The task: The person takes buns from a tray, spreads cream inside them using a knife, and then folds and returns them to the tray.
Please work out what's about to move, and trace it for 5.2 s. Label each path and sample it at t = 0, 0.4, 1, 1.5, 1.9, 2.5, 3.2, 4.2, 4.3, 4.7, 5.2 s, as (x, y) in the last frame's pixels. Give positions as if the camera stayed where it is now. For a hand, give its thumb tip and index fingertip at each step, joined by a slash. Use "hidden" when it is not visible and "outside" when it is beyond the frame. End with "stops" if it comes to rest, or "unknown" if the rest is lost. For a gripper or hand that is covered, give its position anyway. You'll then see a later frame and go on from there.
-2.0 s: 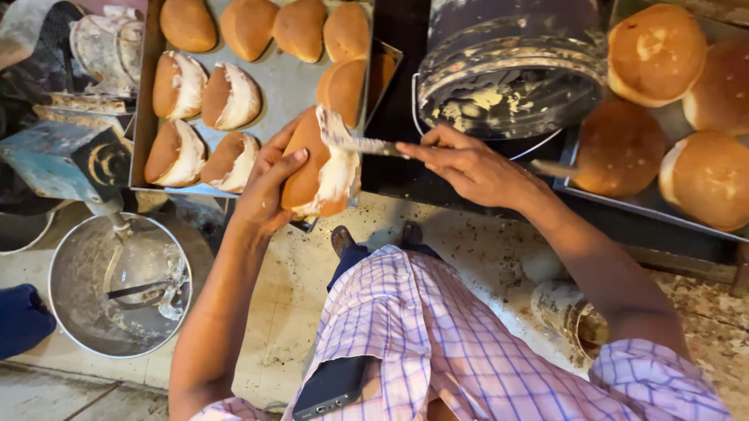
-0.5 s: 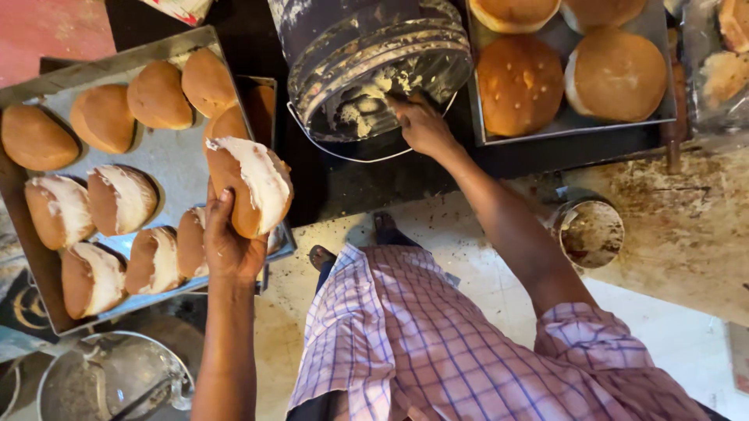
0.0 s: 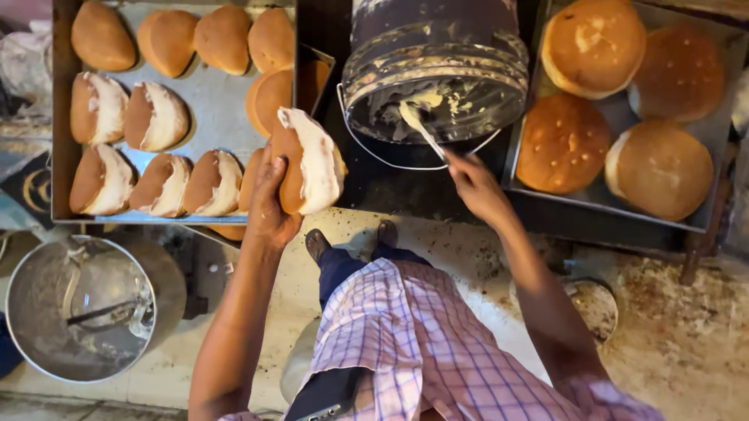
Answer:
long spreading knife with wooden handle: (452, 164) (413, 187) (409, 165) (412, 157) (410, 181) (349, 133) (386, 179) (410, 171) (434, 177) (478, 189) (492, 185)
half-moon bun: (307, 161) (318, 203) (301, 182) (279, 152) (256, 128) (261, 169) (236, 140) (256, 128) (258, 119) stops
half-moon bun: (270, 101) (270, 101) (270, 101) (270, 101) (270, 101) (270, 101) (270, 101) (270, 101) (270, 101) (318, 104) (324, 125)
left hand: (281, 160)/(288, 129) (291, 201)/(309, 148) (286, 179)/(294, 130) (261, 162)/(245, 113) (234, 133)/(223, 100) (226, 170)/(248, 122) (205, 134)/(215, 105) (246, 116)/(220, 91) (227, 116)/(205, 96) (328, 119)/(283, 85) (291, 126)/(270, 110)
right hand: (452, 174)/(447, 152) (413, 200)/(392, 175) (391, 174)/(367, 144) (396, 166)/(359, 150) (399, 187)/(355, 174) (351, 142)/(319, 110) (374, 190)/(329, 192) (417, 191)/(403, 161) (441, 193)/(432, 164) (477, 199)/(479, 170) (493, 195)/(492, 168)

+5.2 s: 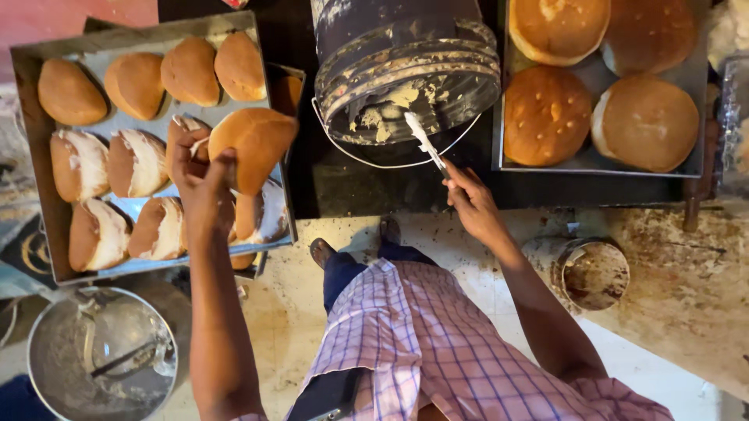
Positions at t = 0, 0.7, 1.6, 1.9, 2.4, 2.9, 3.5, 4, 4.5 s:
long spreading knife with wooden handle: (447, 173) (415, 171) (444, 146) (420, 121) (426, 159) (402, 176) (418, 177) (408, 184) (458, 172)
half-moon bun: (252, 145) (379, 185) (325, 172) (334, 173) (327, 173) (331, 172) (326, 172) (327, 165) (291, 151)
left hand: (231, 149)/(208, 136) (364, 178)/(339, 154) (288, 175)/(300, 165) (293, 173)/(295, 164) (297, 164)/(296, 158) (299, 167)/(300, 163) (292, 170)/(289, 162) (295, 168)/(307, 152) (250, 163)/(261, 145)
right hand: (450, 184)/(444, 156) (387, 194)/(386, 157) (440, 151)/(442, 119) (413, 119)/(404, 88) (406, 138)/(396, 118) (376, 129)/(376, 108) (396, 146)/(387, 123) (403, 192)/(363, 166) (451, 175)/(426, 149)

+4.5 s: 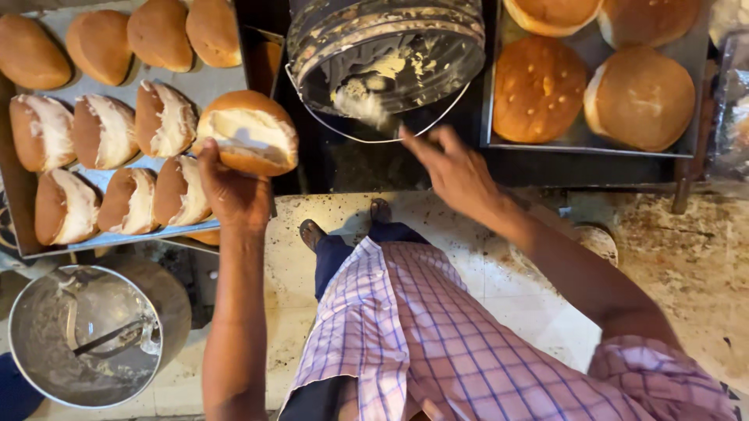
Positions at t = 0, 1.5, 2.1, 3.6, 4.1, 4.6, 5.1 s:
long spreading knife with wooden handle: (439, 156) (447, 183) (440, 161) (401, 144) (374, 139) (376, 132) (373, 163)
half-moon bun: (247, 133) (281, 140) (285, 138) (256, 185) (242, 182) (224, 132) (191, 96)
left hand: (208, 145)/(223, 125) (243, 137)/(265, 123) (258, 130)/(269, 117) (228, 195)/(249, 135) (229, 180)/(243, 131) (198, 141)/(194, 89) (178, 99)/(159, 70)
right hand: (431, 159)/(405, 130) (437, 190)/(397, 173) (380, 173)/(349, 160) (400, 157)/(377, 135) (357, 152)/(323, 133) (359, 143)/(320, 125) (368, 173)/(311, 159)

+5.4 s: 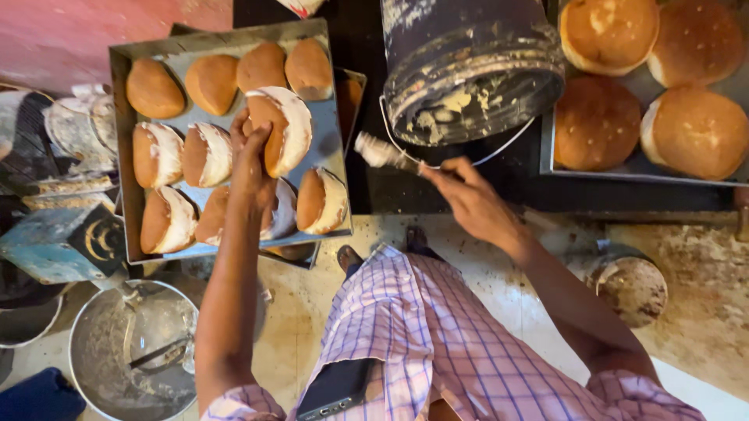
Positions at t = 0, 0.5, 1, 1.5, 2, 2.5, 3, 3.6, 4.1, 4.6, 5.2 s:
long spreading knife with wooden handle: (445, 178) (451, 164) (471, 165) (477, 168) (469, 164) (458, 164) (478, 122) (469, 150) (510, 184) (496, 186) (523, 181)
half-moon bun: (279, 129) (301, 133) stops
half-moon bun: (308, 69) (308, 69) (308, 69) (281, 39) (413, 160) (444, 173) (422, 163) (415, 164) (435, 139) (425, 134) (396, 132)
left hand: (264, 127)/(248, 110) (254, 115)/(246, 100) (312, 86)/(273, 80) (278, 50)/(241, 32) (374, 193)/(352, 142) (401, 185)/(392, 169) (365, 178)/(370, 172) (366, 180)/(371, 175) (377, 162)/(385, 151) (359, 160)/(360, 148) (329, 166)/(333, 153)
right hand: (444, 188)/(420, 167) (456, 182)/(447, 155) (472, 185)/(470, 156) (479, 186)/(477, 159) (459, 176)/(462, 135) (439, 184)/(438, 150) (468, 122)/(459, 97) (461, 146)/(451, 133) (477, 182)/(444, 150) (462, 184)/(443, 156) (499, 178)/(482, 157)

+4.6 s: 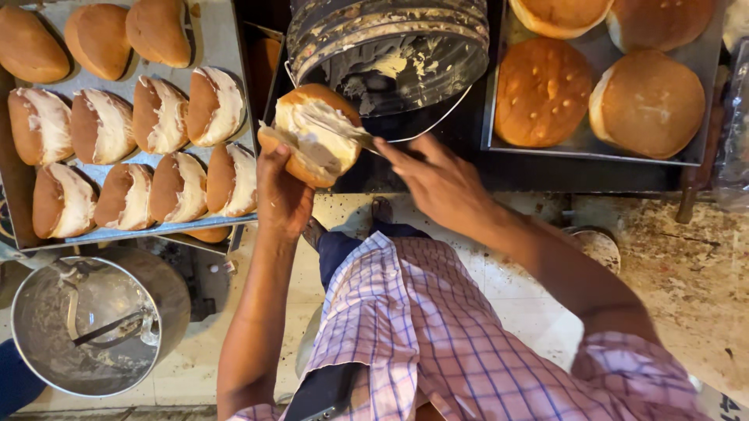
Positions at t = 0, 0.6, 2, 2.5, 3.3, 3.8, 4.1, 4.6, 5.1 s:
long spreading knife with wooden handle: (439, 175) (473, 166) (443, 205) (434, 173) (420, 71) (413, 166) (370, 166) (402, 156) (373, 136)
half-moon bun: (312, 134) (281, 134) (302, 144) (305, 153) (265, 163) (283, 169) (285, 202) (248, 208) (247, 204)
left hand: (282, 147)/(288, 131) (251, 153)/(259, 135) (276, 151)/(287, 139) (250, 156)/(277, 128) (218, 167)/(246, 140) (243, 163)/(262, 133) (255, 192)/(276, 153) (226, 208)/(244, 162) (233, 193)/(254, 158)
right hand: (403, 173)/(379, 141) (448, 163)/(429, 138) (409, 200)/(368, 173) (429, 180)/(420, 151) (411, 67)/(406, 59) (413, 171)/(399, 157) (369, 178)/(344, 152) (398, 172)/(370, 157) (360, 153)/(314, 140)

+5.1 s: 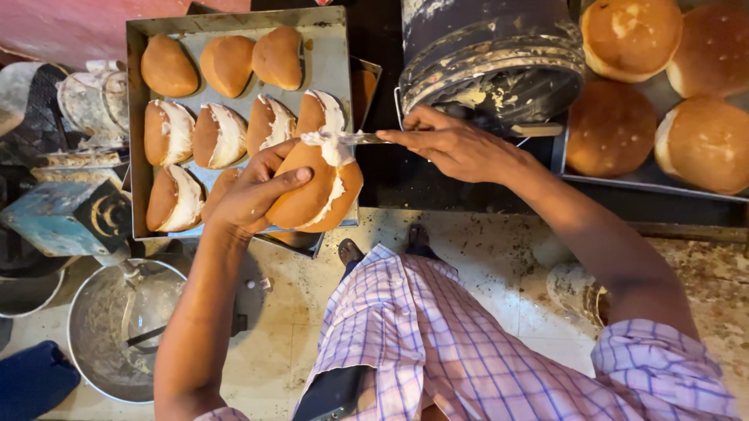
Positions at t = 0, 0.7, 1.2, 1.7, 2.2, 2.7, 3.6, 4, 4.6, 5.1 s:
long spreading knife with wooden handle: (431, 136) (442, 136) (460, 158) (507, 129) (480, 141) (464, 161) (436, 149) (405, 165) (423, 138) (440, 148)
half-moon bun: (316, 186) (321, 175) (313, 142) (332, 139) (330, 165) (367, 175) (301, 157) (269, 127) (262, 49) (292, 40)
left hand: (306, 174)/(322, 148) (312, 156)/(329, 139) (304, 128)/(314, 121) (321, 144)/(320, 115) (315, 163)/(309, 132) (347, 171)/(362, 136) (283, 152)/(295, 133) (249, 136)/(243, 114) (259, 62)/(242, 40) (243, 18)/(241, 10)
right hand: (416, 152)/(378, 135) (426, 154)/(395, 135) (439, 161)/(389, 165) (504, 140)/(497, 107) (473, 140)/(466, 122) (456, 176)/(437, 151) (417, 164)/(377, 156) (390, 172)/(354, 158) (425, 154)/(418, 125) (441, 166)/(441, 138)

